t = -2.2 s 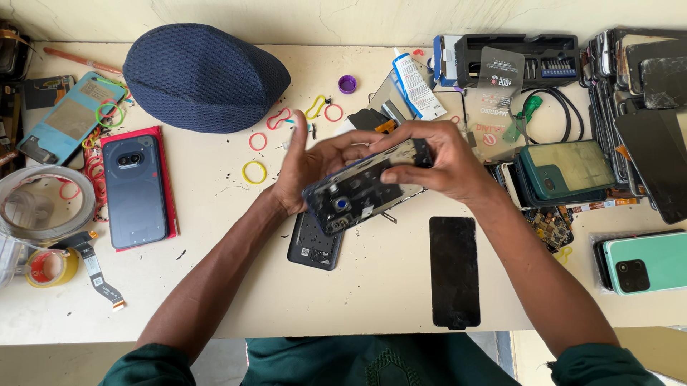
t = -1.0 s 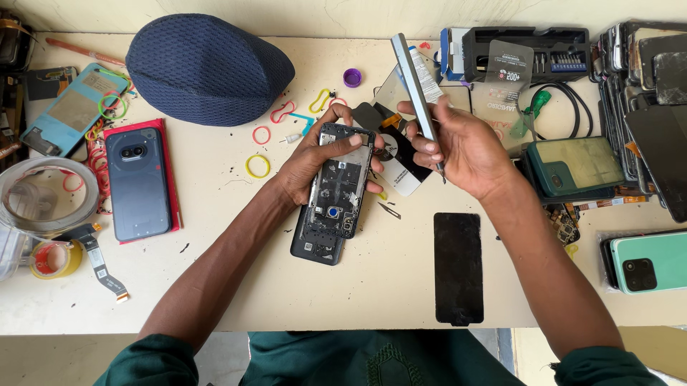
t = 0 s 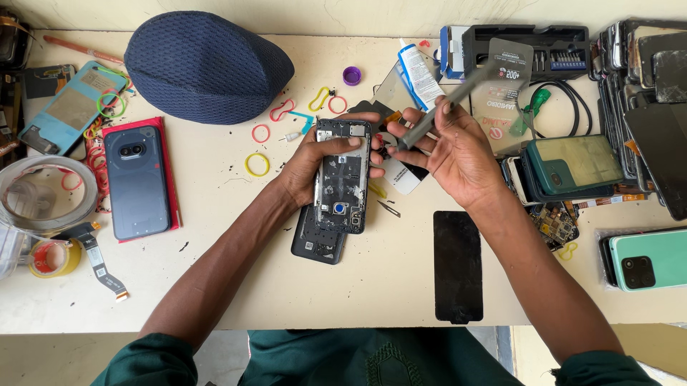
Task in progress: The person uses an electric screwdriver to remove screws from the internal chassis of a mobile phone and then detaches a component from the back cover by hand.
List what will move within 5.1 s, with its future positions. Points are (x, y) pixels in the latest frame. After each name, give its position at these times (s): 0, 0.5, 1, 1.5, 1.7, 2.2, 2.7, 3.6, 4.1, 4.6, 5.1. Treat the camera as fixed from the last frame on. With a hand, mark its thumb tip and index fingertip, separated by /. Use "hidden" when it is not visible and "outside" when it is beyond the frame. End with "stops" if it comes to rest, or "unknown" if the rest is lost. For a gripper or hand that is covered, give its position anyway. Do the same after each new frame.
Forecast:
grey electric screwdriver: (445, 105) (450, 110) (451, 112) (455, 115) (457, 113) (453, 116) (451, 116) (448, 116) stops
left hand: (357, 145)/(376, 117) (364, 136)/(380, 119) (373, 140)/(383, 124) (371, 135)/(378, 123) (373, 135)/(379, 125) (371, 142)/(379, 123) (371, 142)/(379, 124) (372, 149)/(376, 123) stops
right hand: (443, 107)/(428, 105) (435, 111)/(434, 112) (431, 113)/(430, 111) (429, 115)/(431, 111) (431, 112)/(430, 109) (428, 115)/(424, 112) (429, 114)/(425, 113) stops

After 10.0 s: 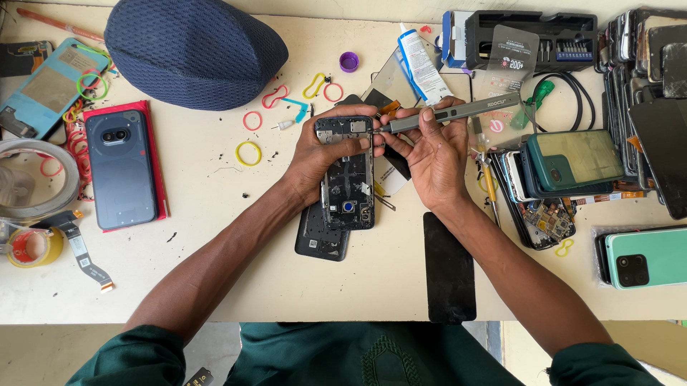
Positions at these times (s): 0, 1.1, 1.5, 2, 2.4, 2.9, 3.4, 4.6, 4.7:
opened phone chassis: (346, 173) (345, 170) (344, 169) (329, 151) (322, 149) (316, 151) (319, 152) (326, 161) (327, 160)
grey electric screwdriver: (452, 113) (383, 129) (359, 147) (418, 153) (358, 250) (392, 176) (409, 133) (393, 126) (392, 120)
dark phone back cover: (322, 232) (322, 232) (322, 232) (322, 232) (327, 225) (374, 194) (393, 172) (383, 178) (383, 178)
left hand: (367, 147)/(374, 112) (357, 143)/(368, 113) (351, 137)/(371, 104) (329, 116)/(341, 78) (326, 113)/(342, 80) (322, 113)/(341, 84) (325, 117)/(343, 86) (340, 130)/(358, 93) (340, 129)/(359, 94)
right hand: (428, 111)/(431, 110) (366, 144)/(375, 135) (372, 139)/(372, 127) (384, 147)/(390, 147) (364, 225)/(353, 219) (403, 166)/(391, 157) (413, 134)/(407, 127) (397, 149)/(375, 129) (398, 142)/(379, 119)

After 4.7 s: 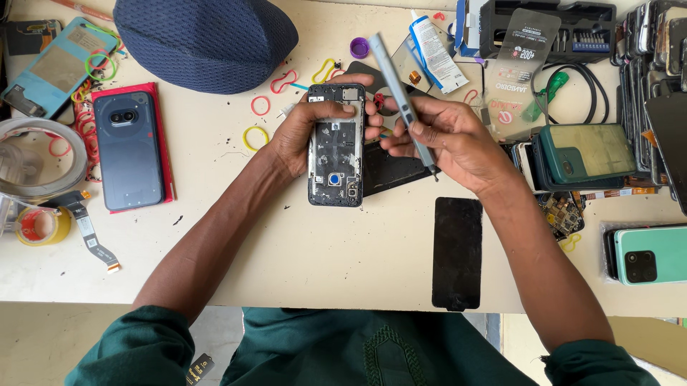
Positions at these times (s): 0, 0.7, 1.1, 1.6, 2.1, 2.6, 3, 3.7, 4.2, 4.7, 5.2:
opened phone chassis: (335, 145) (339, 152) (339, 153) stops
grey electric screwdriver: (404, 105) (463, 93) (458, 94) (456, 96) stops
left hand: (350, 113)/(370, 78) (359, 121)/(377, 95) (363, 118)/(377, 93) (363, 123)/(378, 97) (363, 123)/(376, 95) (364, 126)/(378, 98) (367, 123)/(380, 97) (364, 123)/(379, 98) stops
right hand: (409, 127)/(390, 104) (438, 95)/(447, 83) (434, 96)/(443, 89) (433, 97)/(440, 90) stops

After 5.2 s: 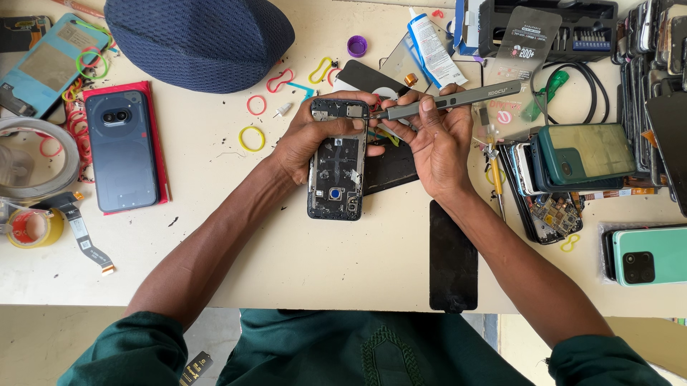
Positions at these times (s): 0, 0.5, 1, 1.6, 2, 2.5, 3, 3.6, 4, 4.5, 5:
opened phone chassis: (337, 160) (336, 157) (336, 156) (335, 153) (335, 153) (336, 153) (334, 153) (334, 152) (335, 151) (338, 147) (344, 142)
left hand: (360, 128)/(373, 103) (356, 123)/(371, 98) (357, 121)/(372, 95) (355, 117)/(370, 90) (353, 114)/(368, 89) (353, 113)/(368, 89) (351, 112)/(366, 89) (351, 112)/(365, 88) (349, 110)/(362, 84) (352, 105)/(356, 83) (350, 110)/(362, 81)
right hand: (428, 100)/(434, 95) (423, 104)/(430, 101) (422, 103)/(430, 100) (420, 105)/(429, 98) (417, 108)/(430, 97) (417, 107)/(427, 98) (416, 111)/(427, 100) (416, 113)/(427, 100) (414, 112)/(428, 100) (419, 111)/(431, 95) (426, 110)/(439, 93)

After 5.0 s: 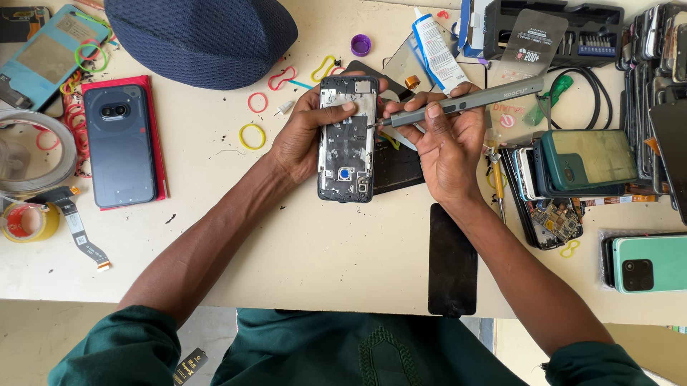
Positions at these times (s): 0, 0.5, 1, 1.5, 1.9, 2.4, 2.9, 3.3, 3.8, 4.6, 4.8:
opened phone chassis: (348, 139) (349, 131) (350, 120) (347, 116) stops
left hand: (356, 107)/(368, 78) (362, 128)/(361, 83) (360, 104)/(349, 74) (358, 100)/(345, 74) stops

